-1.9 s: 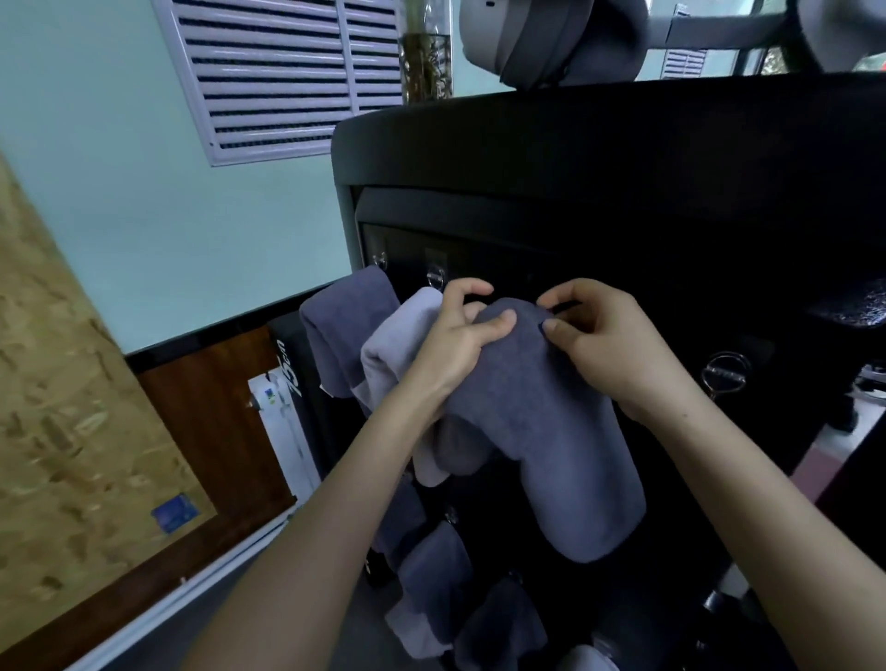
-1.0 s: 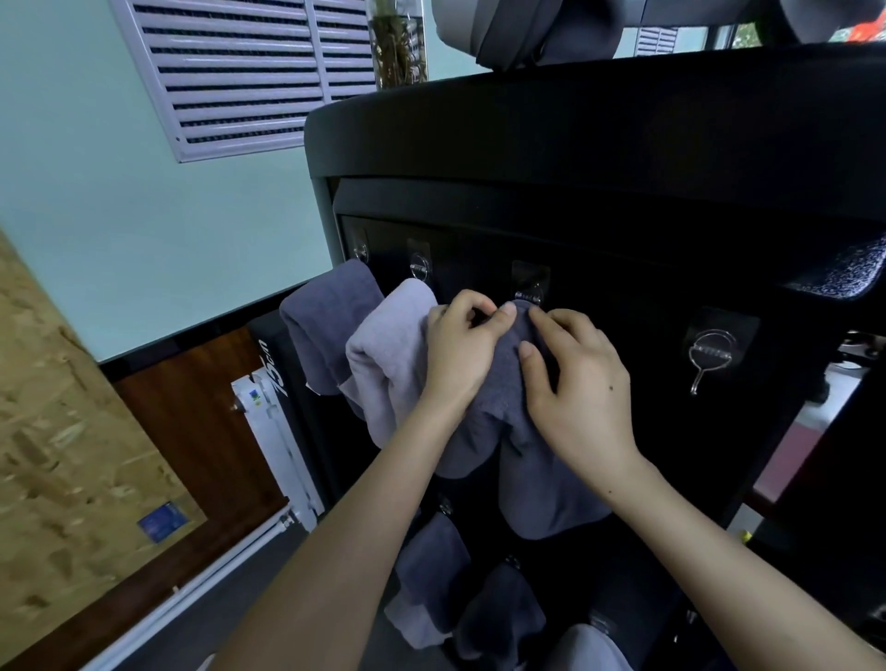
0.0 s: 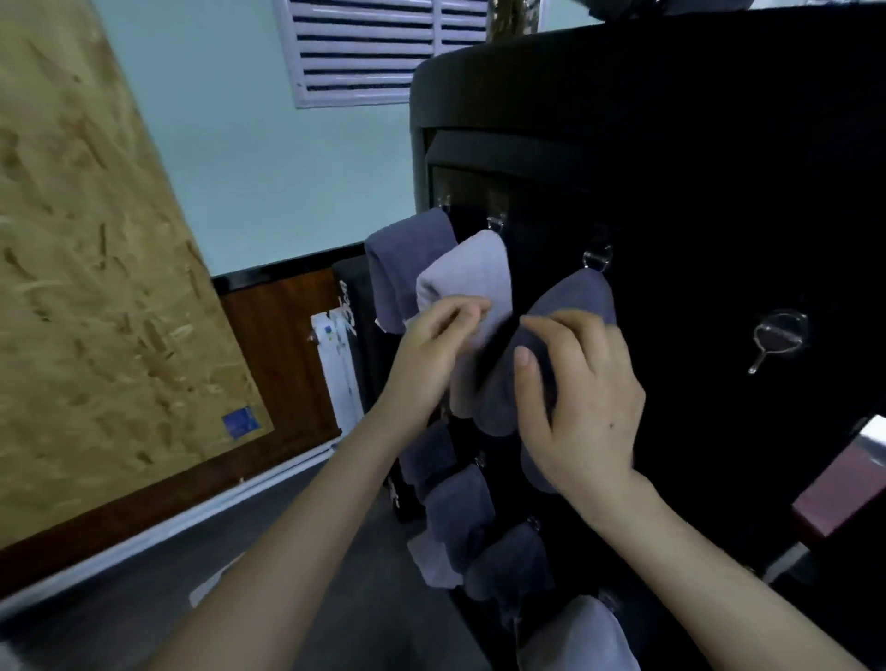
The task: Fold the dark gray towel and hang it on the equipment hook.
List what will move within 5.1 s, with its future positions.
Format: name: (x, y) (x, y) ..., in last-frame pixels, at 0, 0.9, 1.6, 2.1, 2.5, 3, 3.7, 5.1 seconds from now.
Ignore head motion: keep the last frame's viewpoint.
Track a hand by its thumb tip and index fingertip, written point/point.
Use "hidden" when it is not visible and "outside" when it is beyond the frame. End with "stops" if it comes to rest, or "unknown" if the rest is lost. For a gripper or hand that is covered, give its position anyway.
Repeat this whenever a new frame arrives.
right hand: (528, 339)/(531, 319) outside unknown

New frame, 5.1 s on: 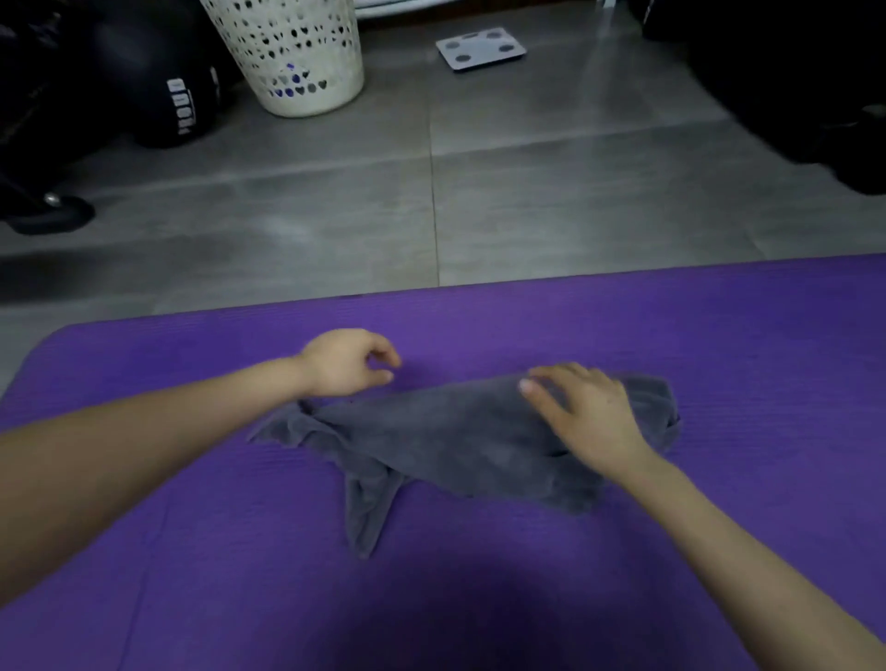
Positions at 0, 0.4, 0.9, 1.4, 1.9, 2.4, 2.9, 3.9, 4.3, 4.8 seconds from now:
dark gray towel with white logo: (478, 440) (490, 430) (461, 432) (406, 386) (383, 216) (323, 395) (301, 426) (320, 406) (311, 409) (309, 411)
left hand: (392, 373)/(400, 362) (271, 453)/(259, 423) (276, 428)/(275, 415) (248, 290)/(242, 290) (70, 83)/(74, 80) (78, 496)/(102, 481) (381, 461)/(384, 459) (330, 407)/(330, 408) (376, 443)/(379, 418) (392, 422)/(394, 415)
right hand: (522, 380)/(528, 379) (410, 474)/(426, 465) (435, 435)/(443, 436) (472, 274)/(487, 268) (403, 79)/(404, 85) (353, 459)/(343, 451) (517, 433)/(531, 430) (564, 323)/(584, 307) (489, 369)/(529, 366) (522, 354)/(535, 337)

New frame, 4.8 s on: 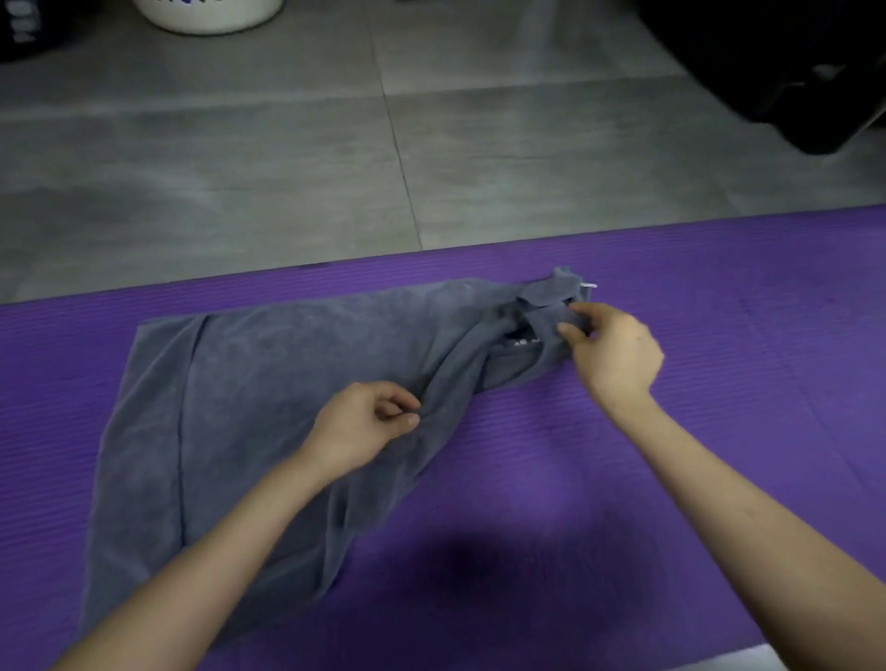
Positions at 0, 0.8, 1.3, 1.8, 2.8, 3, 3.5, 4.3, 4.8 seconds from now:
dark gray towel with white logo: (305, 415) (484, 441) (512, 415) (459, 388) (510, 416) stops
left hand: (418, 417)/(422, 409) (608, 328)/(600, 313) (613, 245)/(605, 245) (621, 368)/(597, 366) (537, 601)/(543, 560) (442, 630)/(457, 593) (218, 648)/(212, 627) (168, 642)/(154, 625) (181, 567)/(160, 567)
right hand: (565, 321)/(574, 302) (723, 402)/(750, 419) (802, 279)/(796, 274) (702, 465)/(724, 450) (657, 545)/(648, 521) (546, 568)/(545, 537) (460, 626)/(456, 588) (399, 584)/(408, 585) (371, 456)/(379, 424)

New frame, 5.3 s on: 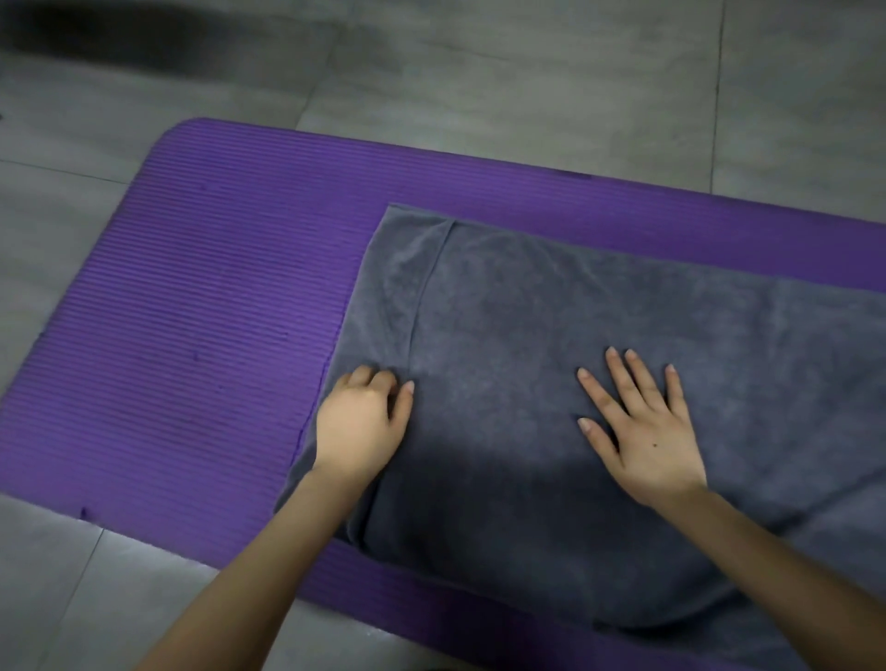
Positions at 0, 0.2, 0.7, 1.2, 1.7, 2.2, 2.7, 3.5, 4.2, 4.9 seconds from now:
dark gray towel with white logo: (727, 443) (727, 443) (743, 454) (735, 460) (735, 460) (735, 460) (799, 485) (823, 531) (613, 424) (651, 452)
left hand: (404, 385)/(388, 396) (415, 311)/(399, 312) (432, 245)/(420, 245) (357, 478)/(345, 476) (509, 486)/(489, 476) (807, 547)/(784, 521) outside outside (731, 479)/(744, 492) (781, 539)/(776, 538)
right hand: (584, 409)/(587, 370) (583, 410)/(587, 370) (581, 416)/(584, 368) (582, 412)/(586, 368) (819, 543)/(820, 509) outside outside outside outside outside

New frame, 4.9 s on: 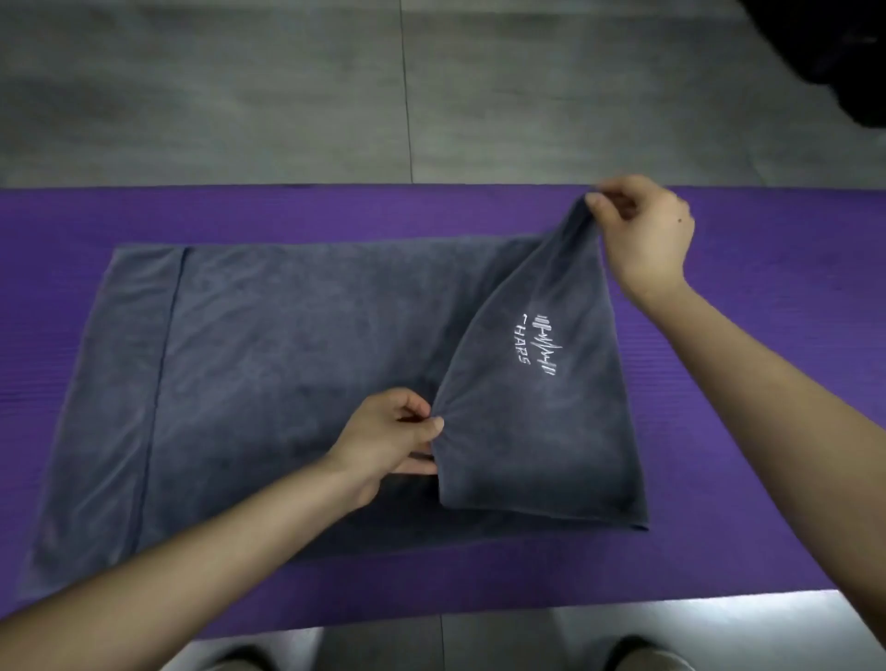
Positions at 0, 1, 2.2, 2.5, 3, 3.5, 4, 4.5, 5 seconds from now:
dark gray towel with white logo: (353, 387) (224, 428) (248, 391) (248, 391) (284, 398) (265, 387) (276, 389) (191, 407) (213, 405)
left hand: (442, 419)/(432, 418) (14, 500)/outside (227, 360)/(238, 348) (263, 320)/(260, 291) (263, 319)/(259, 288) (265, 319)/(262, 287) (178, 411)/(193, 398) (75, 474)/(95, 468) (108, 475)/(95, 469)
right hand: (593, 194)/(592, 193) (120, 195)/(101, 204) (388, 382)/(407, 356) (399, 353)/(409, 334) (445, 225)/(453, 223) (430, 367)/(453, 340) (473, 441)/(495, 450) (149, 431)/(156, 437) (201, 323)/(220, 326)

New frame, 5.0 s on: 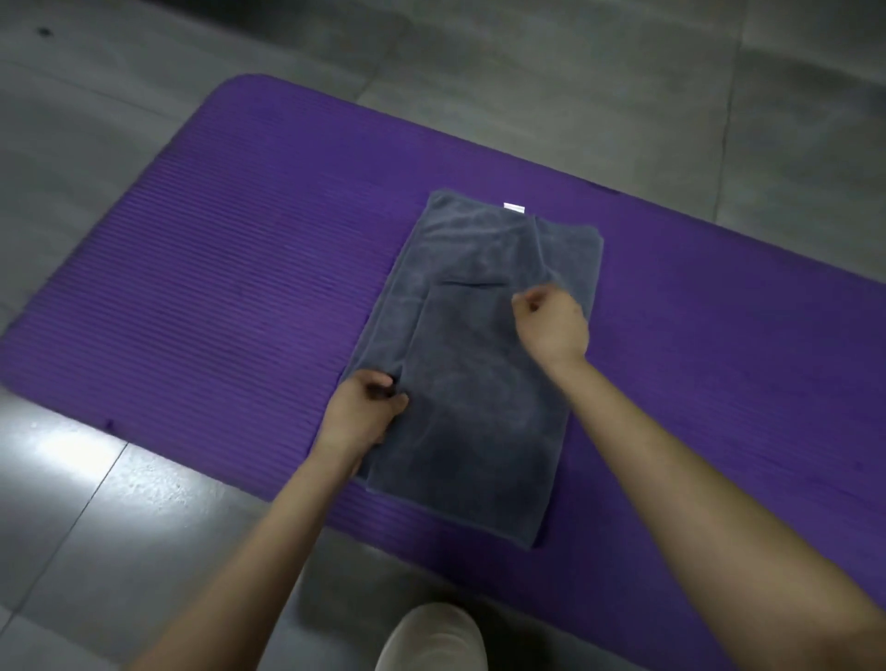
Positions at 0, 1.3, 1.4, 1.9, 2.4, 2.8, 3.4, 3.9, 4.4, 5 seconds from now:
dark gray towel with white logo: (471, 362) (460, 359) (462, 359) (577, 405) (578, 400) (571, 471) (567, 425) (583, 429) (614, 449) (600, 410)
left hand: (407, 392)/(395, 382) (359, 396)/(345, 394) (358, 392)/(349, 389) (494, 313)/(499, 299) (461, 529)/(485, 474) (397, 475)/(415, 479) (454, 324)/(456, 325) (570, 469)/(579, 447) (639, 471)/(599, 446) (650, 332)/(636, 345)
right hand: (520, 292)/(522, 298) (550, 278)/(566, 286) (563, 282)/(574, 299) (718, 480)/(729, 499) (753, 496)/(734, 466) (761, 604)/(738, 607) (746, 444)/(728, 427) (615, 505)/(624, 467) (661, 445)/(645, 423) (703, 394)/(671, 370)

